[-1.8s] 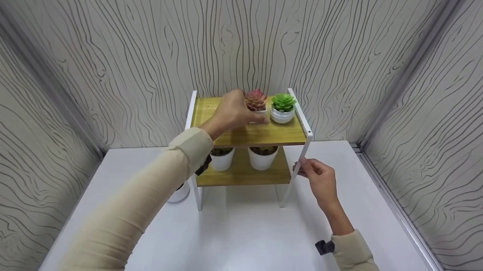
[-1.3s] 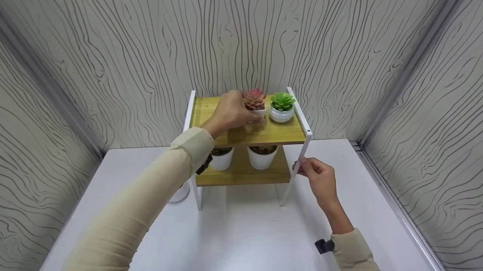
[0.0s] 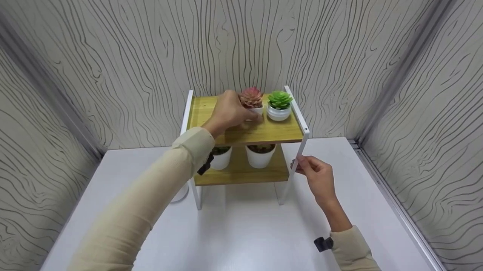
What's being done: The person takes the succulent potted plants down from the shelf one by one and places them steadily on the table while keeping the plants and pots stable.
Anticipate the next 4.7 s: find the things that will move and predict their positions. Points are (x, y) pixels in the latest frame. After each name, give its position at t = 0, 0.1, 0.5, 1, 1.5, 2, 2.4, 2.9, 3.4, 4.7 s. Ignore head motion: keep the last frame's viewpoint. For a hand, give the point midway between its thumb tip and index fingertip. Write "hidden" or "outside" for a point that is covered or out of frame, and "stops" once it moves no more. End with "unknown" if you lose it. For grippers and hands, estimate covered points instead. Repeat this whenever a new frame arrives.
pink succulent in square white pot: (252, 103) (252, 103) (252, 103) (250, 100) (251, 100) (253, 97) (251, 100) (252, 110) (253, 122) (248, 146)
left hand: (261, 120) (260, 120) (260, 120) (258, 117) (260, 116) (262, 116) (261, 120) (262, 129) (261, 140) (257, 161)

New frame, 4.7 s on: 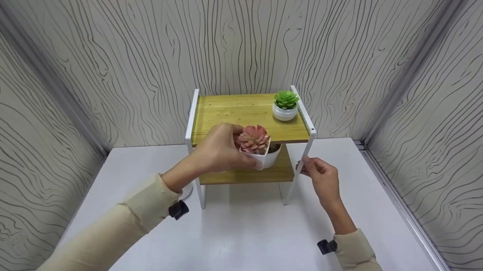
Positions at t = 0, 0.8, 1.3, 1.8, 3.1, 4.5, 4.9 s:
pink succulent in square white pot: (254, 145) (242, 154) (238, 158) (234, 163) (227, 178) (211, 193) (207, 195)
left hand: (263, 160) (252, 169) (249, 173) (244, 177) (237, 189) (223, 203) (219, 206)

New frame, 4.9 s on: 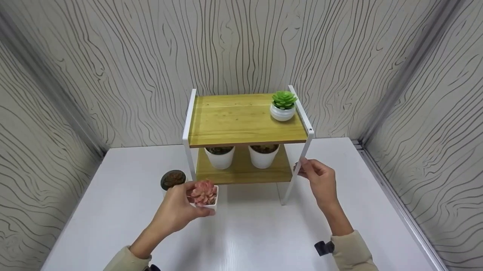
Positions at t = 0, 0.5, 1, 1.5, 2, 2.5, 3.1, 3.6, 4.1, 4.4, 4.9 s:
pink succulent in square white pot: (205, 196) (201, 199) (196, 201) (189, 204) (183, 206) (180, 208) (177, 207) (173, 205) (168, 205) (167, 206) (167, 209)
left hand: (217, 207) (213, 210) (209, 211) (201, 213) (196, 215) (193, 216) (189, 216) (185, 213) (180, 214) (178, 214) (177, 219)

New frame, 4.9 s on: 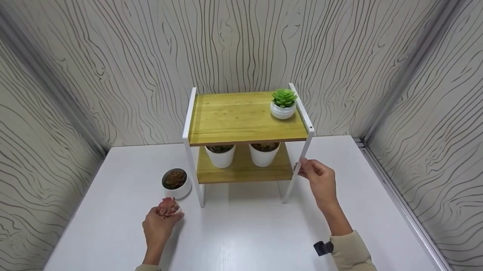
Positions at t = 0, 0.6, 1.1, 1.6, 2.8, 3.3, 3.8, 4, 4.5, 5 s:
left hand: (179, 217) (180, 219) (181, 218) (181, 218) (179, 221) (175, 216) (180, 207) (183, 205) (187, 196) (193, 189)
right hand: (306, 169) (306, 169) (306, 170) (305, 169) (305, 170) (305, 170) (305, 171) (304, 171) (311, 165) (316, 162)

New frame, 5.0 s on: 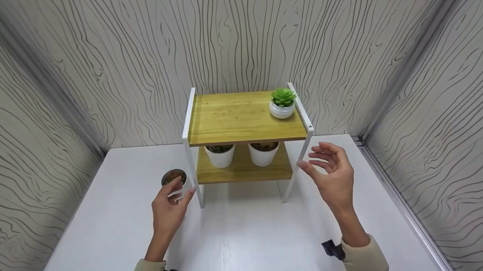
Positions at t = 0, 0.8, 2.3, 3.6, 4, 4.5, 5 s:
left hand: (193, 190) (197, 181) (201, 174) stops
right hand: (316, 161) (307, 151) (295, 116) (285, 110) (284, 110) (280, 113) (280, 112)

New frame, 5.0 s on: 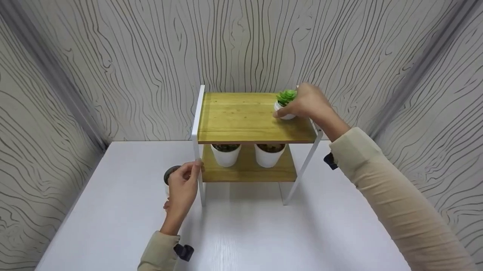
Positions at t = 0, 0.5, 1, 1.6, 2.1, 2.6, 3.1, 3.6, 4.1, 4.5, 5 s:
green succulent in round white pot: (286, 105) (284, 105) (284, 102) (285, 99) (283, 100) (286, 100) (288, 104) (290, 108) (296, 113) (300, 117) (307, 124)
right hand: (289, 115) (288, 114) (288, 112) (289, 109) (285, 114) (289, 113) (289, 118) (290, 122) (295, 128) (299, 132) (306, 140)

